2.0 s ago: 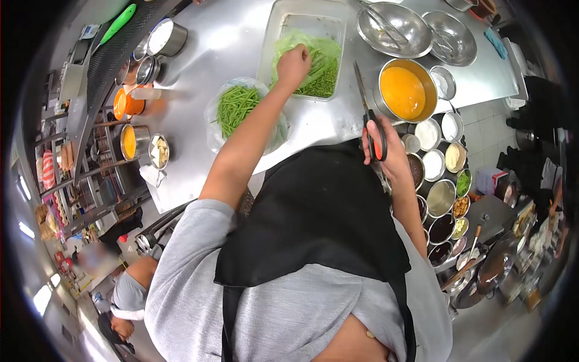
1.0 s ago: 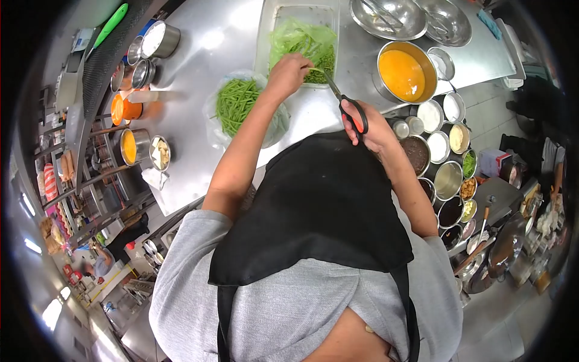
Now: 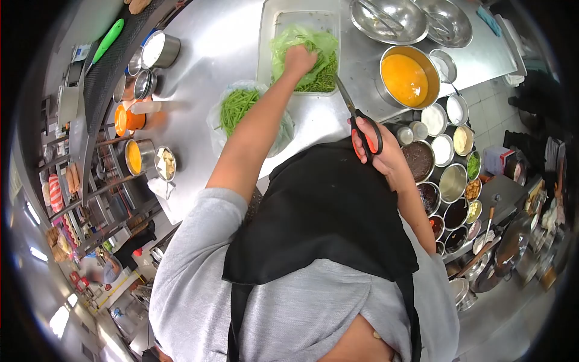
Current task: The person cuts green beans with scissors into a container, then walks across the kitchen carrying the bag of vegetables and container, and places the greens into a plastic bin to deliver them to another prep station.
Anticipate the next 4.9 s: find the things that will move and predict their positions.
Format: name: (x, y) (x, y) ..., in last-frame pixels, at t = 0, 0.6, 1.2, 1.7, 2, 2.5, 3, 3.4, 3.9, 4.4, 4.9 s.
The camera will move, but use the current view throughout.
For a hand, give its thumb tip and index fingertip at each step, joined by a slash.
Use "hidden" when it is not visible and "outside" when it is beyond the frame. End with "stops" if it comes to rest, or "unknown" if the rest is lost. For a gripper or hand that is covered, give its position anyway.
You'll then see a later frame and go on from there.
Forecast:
black and red scissors: (353, 111) (345, 99) (349, 108) (342, 103) (353, 106) (258, 92) (260, 84) (327, 86) (344, 85) (279, 118) (254, 126)
clear bag of green beans: (249, 118) (249, 118) (249, 118) (249, 118) (249, 118) (247, 125) (235, 127) (242, 123) stops
left hand: (308, 53)/(304, 54) (299, 63)/(293, 59) (312, 69)/(306, 71) (313, 67)/(308, 71) (251, 93)/(245, 88) (228, 138)/(230, 141) (202, 143)/(198, 141) (220, 124)/(222, 124) (232, 131)/(229, 128) (221, 133)/(223, 133) (219, 134)/(218, 132)
right hand: (361, 117)/(351, 127) (344, 106)/(344, 113) (347, 115)/(347, 120) (347, 108)/(346, 121) (359, 111)/(355, 121) (272, 104)/(274, 92) (273, 98)/(272, 81) (327, 104)/(331, 86) (341, 106)/(349, 88) (288, 137)/(288, 119) (274, 133)/(264, 114)

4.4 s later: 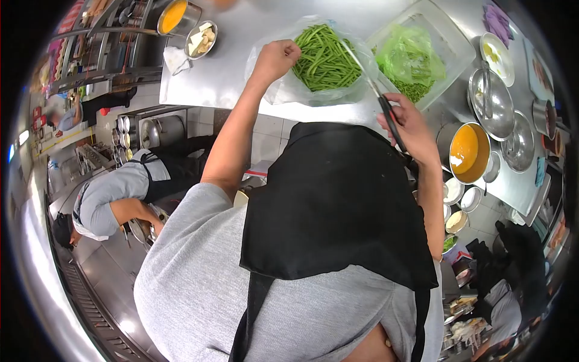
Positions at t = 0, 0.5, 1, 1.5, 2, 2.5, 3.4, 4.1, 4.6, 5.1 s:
black and red scissors: (380, 96) (347, 79) (393, 99) (454, 130) (448, 148) (451, 112) (453, 91) (427, 136) (436, 129) (439, 130)
few green beans: hidden hidden hidden hidden hidden (438, 55) (434, 55) (427, 77) (419, 47) (428, 57)
left hand: (297, 53)/(297, 55) (298, 53)/(298, 51) (310, 65)/(310, 66) (416, 48)/(426, 50) (413, 75)/(409, 67) (425, 60)/(422, 55) (446, 48)/(440, 45) (433, 81)/(427, 75) (422, 23)/(418, 40) (437, 38)/(423, 49)
right hand: (378, 118)/(383, 102) (360, 100)/(364, 77) (398, 120)/(402, 100) (447, 146)/(454, 138) (440, 159)/(447, 152) (444, 117)/(448, 115) (440, 94)/(446, 95) (425, 145)/(416, 141) (444, 144)/(422, 145) (441, 138)/(423, 140)

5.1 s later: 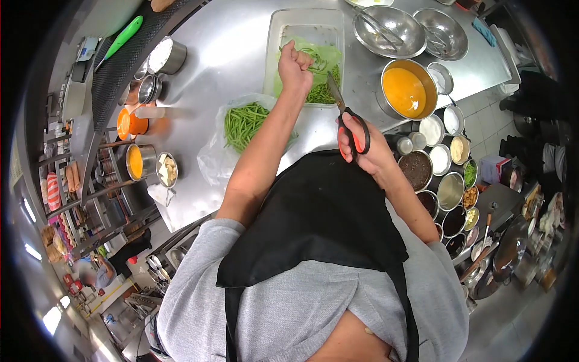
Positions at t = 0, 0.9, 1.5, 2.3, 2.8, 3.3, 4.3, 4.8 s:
black and red scissors: (343, 108) (358, 112) (361, 98) (345, 95) (353, 120) (351, 119) (342, 113) (348, 114)
few green beans: (299, 62) (266, 88) hidden hidden hidden hidden hidden hidden
few green beans: hidden hidden hidden (307, 68) (321, 88) (297, 70) (304, 73) (305, 74)
left hand: (290, 42)/(289, 61) (281, 83)/(275, 97) (299, 72)/(295, 73) (311, 60)/(315, 64) (323, 89)/(319, 92) (289, 59)/(294, 56) (308, 70)/(304, 70) (309, 74)/(308, 72)
right hand: (348, 113)/(341, 126) (363, 118)/(355, 128) (361, 108)/(359, 113) (342, 111)/(347, 107) (353, 132)/(355, 131) (358, 124)/(354, 136) (343, 119)/(342, 131) (350, 120)/(350, 132)

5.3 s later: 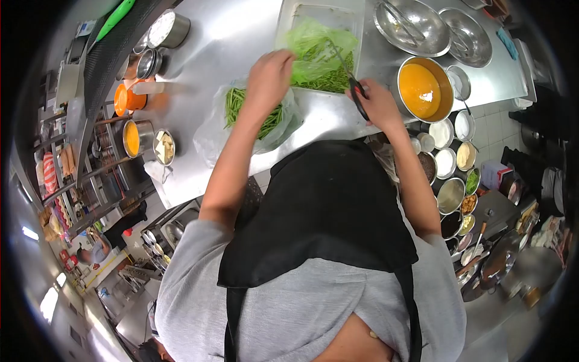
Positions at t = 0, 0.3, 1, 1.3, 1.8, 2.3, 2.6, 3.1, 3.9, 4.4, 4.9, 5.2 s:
black and red scissors: (351, 79) (346, 94) (362, 97) (372, 101) (388, 110) (386, 108) (368, 93) (360, 102) (332, 100) (333, 102) (354, 103) (338, 108)
few green beans: hidden hidden hidden hidden hidden (315, 45) (325, 47) (318, 33) (310, 36) (315, 37) (312, 50) (321, 60)
left hand: (290, 61)/(292, 56) (309, 71)/(308, 68) (319, 52)/(315, 49) (317, 46)/(312, 44) (313, 40)/(310, 36) (319, 46)/(320, 40) (323, 49)/(325, 46) (320, 32)/(314, 32) (318, 35)/(310, 34) (322, 39)/(315, 36) (325, 54)/(317, 29) (327, 60)/(314, 21)
right hand: (350, 90)/(359, 92) (346, 101)/(357, 99) (366, 110)/(373, 104) (370, 116)/(374, 112) (383, 124)/(387, 118) (383, 123)/(384, 115) (371, 104)/(364, 105) (371, 109)/(360, 119) (347, 104)/(333, 115) (347, 107)/(330, 114) (356, 114)/(351, 117) (329, 129)/(343, 118)

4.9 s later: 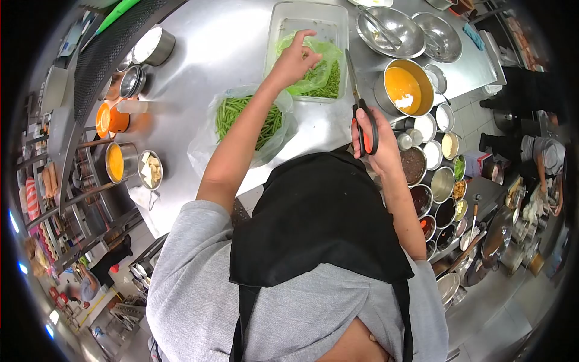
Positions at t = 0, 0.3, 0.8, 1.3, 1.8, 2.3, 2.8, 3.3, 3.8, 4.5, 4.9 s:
black and red scissors: (358, 100) (341, 107) (343, 107) (364, 110) (353, 100) (343, 103) (344, 105) (356, 105) (338, 100) (340, 98) (345, 103)
few green beans: (308, 57) (317, 66) (317, 65) hidden hidden hidden hidden hidden hidden hidden hidden
green bean: hidden hidden hidden hidden hidden hidden hidden hidden (314, 66) (314, 60) (310, 40)
left hand: (322, 60)/(312, 37) (323, 66)/(310, 30) (323, 69)/(313, 36) (250, 102)/(248, 98) (301, 58)/(304, 56) (316, 61)/(313, 61) (313, 61)/(309, 61) (311, 65)/(307, 61) (314, 69)/(307, 64) (319, 59)/(313, 61) (313, 43)/(313, 41)
right hand: (363, 109)/(354, 114) (336, 126)/(345, 117) (336, 121)/(339, 118) (361, 120)/(361, 117) (350, 110)/(351, 112) (348, 108)/(343, 120) (349, 108)/(345, 123) (359, 110)/(355, 121) (342, 101)/(338, 116) (348, 101)/(341, 116) (359, 109)/(347, 122)

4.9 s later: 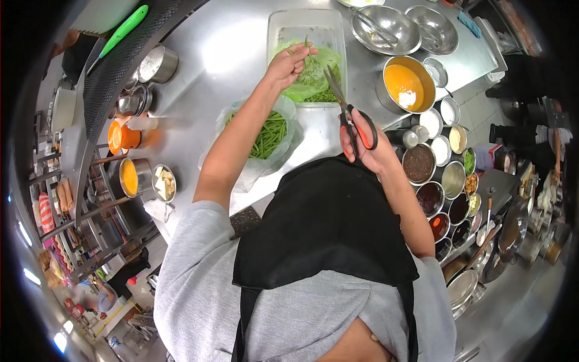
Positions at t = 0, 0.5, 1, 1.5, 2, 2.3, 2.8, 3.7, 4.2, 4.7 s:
black and red scissors: (344, 106) (345, 103) (348, 110) (329, 87) (343, 70) (345, 73) (343, 74) (343, 93) (346, 101) (354, 114)
green bean: (306, 47) (308, 58) (287, 61) hidden hidden hidden hidden hidden hidden hidden
left hand: (309, 49)/(309, 48) (314, 55)/(310, 55) (293, 61)/(289, 60) (279, 93)/(273, 92) (316, 60)/(314, 55) (315, 56)/(318, 52) (314, 55)/(319, 51) (316, 57)/(315, 63) (310, 62)/(306, 66) (312, 57)/(316, 53)
right hand: (357, 110)/(347, 124) (354, 106)/(343, 117) (358, 113)/(347, 123) (332, 86)/(331, 97) (345, 72)/(343, 82) (347, 75)/(344, 87) (345, 78)/(343, 88) (354, 98)/(344, 111) (346, 110)/(344, 114) (351, 112)/(346, 112)

